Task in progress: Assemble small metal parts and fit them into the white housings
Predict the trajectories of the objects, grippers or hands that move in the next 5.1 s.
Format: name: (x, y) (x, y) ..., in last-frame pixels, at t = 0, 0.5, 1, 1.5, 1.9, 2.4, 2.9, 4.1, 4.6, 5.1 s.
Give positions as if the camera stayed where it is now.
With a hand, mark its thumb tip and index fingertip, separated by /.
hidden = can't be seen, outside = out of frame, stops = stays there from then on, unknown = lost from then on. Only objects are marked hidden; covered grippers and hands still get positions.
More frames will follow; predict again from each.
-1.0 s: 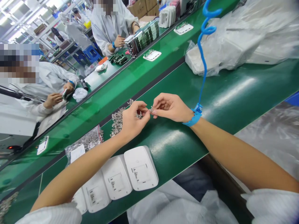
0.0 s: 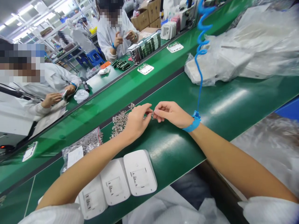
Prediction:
left hand: (149, 113)/(153, 108) (152, 113)/(155, 108) (155, 113)/(152, 108) (150, 111)/(146, 111) (151, 112)/(151, 112) (149, 105)/(149, 104) (152, 117)/(153, 114) (152, 117)/(153, 117) (151, 115)/(151, 117) (149, 115)/(147, 120)
right hand: (153, 112)/(155, 115) (155, 117)/(157, 110) (158, 111)/(159, 110) (157, 111)/(159, 109) (154, 113)/(158, 112) (173, 108)/(174, 108) (159, 116)/(157, 115) (153, 115)/(157, 108) stops

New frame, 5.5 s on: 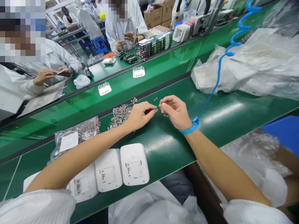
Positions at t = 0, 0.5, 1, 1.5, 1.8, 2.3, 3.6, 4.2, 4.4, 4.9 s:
small metal spring contacts: (157, 109) (154, 113) (154, 115) (157, 112) (156, 111) (155, 110) (156, 111) (158, 115) (157, 115) (155, 111)
left hand: (155, 110)/(155, 113) (153, 113)/(152, 116) (154, 115)/(149, 117) (157, 114)/(156, 117) (157, 109)/(155, 114) (153, 113)/(152, 114) (155, 111)/(153, 113) (160, 115)/(155, 119) (160, 114)/(154, 118) (155, 112)/(153, 113)
right hand: (159, 106)/(161, 103) (153, 116)/(155, 111) (153, 117)/(156, 115) (163, 109)/(158, 113) (157, 117)/(153, 119) (156, 110)/(154, 110) (158, 114)/(161, 111) (160, 112)/(159, 115) (161, 113)/(156, 117) (157, 112)/(157, 108)

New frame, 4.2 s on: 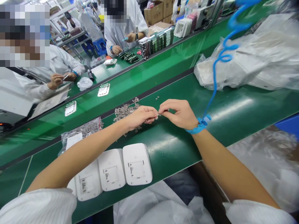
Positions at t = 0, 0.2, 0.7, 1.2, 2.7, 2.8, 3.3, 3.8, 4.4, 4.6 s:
small metal spring contacts: (159, 114) (157, 114) (156, 111) (156, 113) (156, 116) (155, 113) (159, 107) (158, 109) (154, 117) (154, 117)
left hand: (160, 114)/(156, 119) (161, 113)/(155, 117) (155, 111)/(154, 113) (155, 116)/(154, 120) (151, 120)/(152, 121) (151, 115)/(150, 117) (163, 115)/(159, 110) (160, 111)/(158, 112) (155, 119)/(152, 124) (152, 119)/(149, 123)
right hand: (160, 111)/(160, 115) (161, 112)/(157, 116) (157, 112)/(157, 107) (157, 112)/(158, 114) (154, 112)/(157, 115) (154, 111)/(158, 113) (159, 103)/(164, 102) (158, 106)/(163, 104) (156, 118)/(153, 122) (152, 115)/(156, 120)

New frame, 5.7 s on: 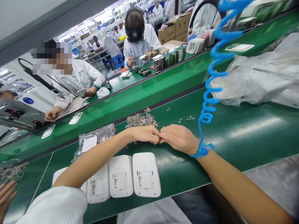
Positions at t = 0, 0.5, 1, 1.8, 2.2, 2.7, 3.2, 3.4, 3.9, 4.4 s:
white plastic housing: (146, 175) (146, 175) (146, 175) (146, 175) (146, 175) (146, 175) (146, 175) (146, 178) (116, 172) (84, 167)
white plastic housing: (121, 176) (121, 176) (121, 176) (121, 176) (121, 176) (121, 176) (121, 176) (118, 181) (89, 185) (54, 189)
small metal spring contacts: (160, 136) (160, 141) (163, 134) (162, 157) outside outside hidden hidden hidden hidden
left hand: (157, 142)/(157, 145) (159, 147)/(157, 149) (163, 138)/(160, 142) (161, 161)/(160, 166) outside outside (188, 138)/(185, 128) (151, 159)/(145, 153) unknown
right hand: (161, 138)/(159, 139) (162, 143)/(162, 144) (163, 132)/(166, 136) (166, 161)/(161, 161) outside outside (198, 126)/(195, 126) (183, 155)/(178, 153) (150, 158)/(149, 149) (197, 118)/(196, 115)

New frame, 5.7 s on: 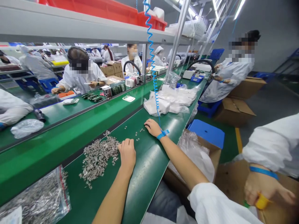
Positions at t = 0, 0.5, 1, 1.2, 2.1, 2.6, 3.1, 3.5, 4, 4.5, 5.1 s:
left hand: (130, 145)/(134, 142) (127, 137)/(125, 136) (127, 137)/(123, 136) (131, 138)/(128, 135) (133, 139)/(132, 139) (134, 139)/(133, 141) (132, 137)/(135, 144) (135, 141)/(135, 145) (130, 138)/(133, 142) (131, 140)/(130, 145) (130, 145)/(132, 133)
right hand: (145, 126)/(144, 126) (146, 124)/(145, 125) (130, 141)/(129, 141) (133, 139)/(131, 139) (136, 139)/(133, 140) (136, 139)/(133, 140) (136, 141)/(133, 142) (135, 141)/(133, 142) (136, 141)/(134, 143) (137, 142)/(133, 143) (141, 135)/(137, 133)

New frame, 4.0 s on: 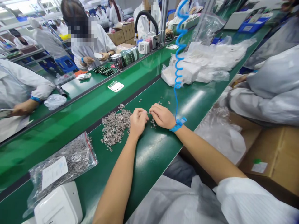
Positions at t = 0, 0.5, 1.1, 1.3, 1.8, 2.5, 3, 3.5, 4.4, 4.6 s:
left hand: (145, 108)/(147, 113) (145, 110)/(145, 116) (145, 117)/(146, 105) (145, 117)/(149, 111) (150, 124)/(150, 121) (150, 115)/(152, 116) (150, 114)/(151, 113) (151, 114)/(151, 114) (152, 116)/(153, 117) (151, 116)/(153, 118)
right hand: (152, 112)/(149, 114) (152, 112)/(148, 114) (157, 107)/(152, 104) (153, 112)/(151, 113) (153, 117)/(152, 120) (154, 111)/(152, 113) (155, 111)/(154, 112) stops

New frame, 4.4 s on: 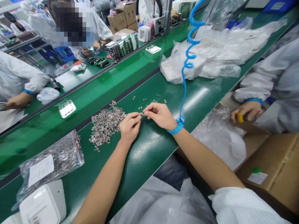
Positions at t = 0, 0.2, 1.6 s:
right hand: (143, 113)/(144, 113) (143, 113)/(144, 113) (169, 95)/(167, 95)

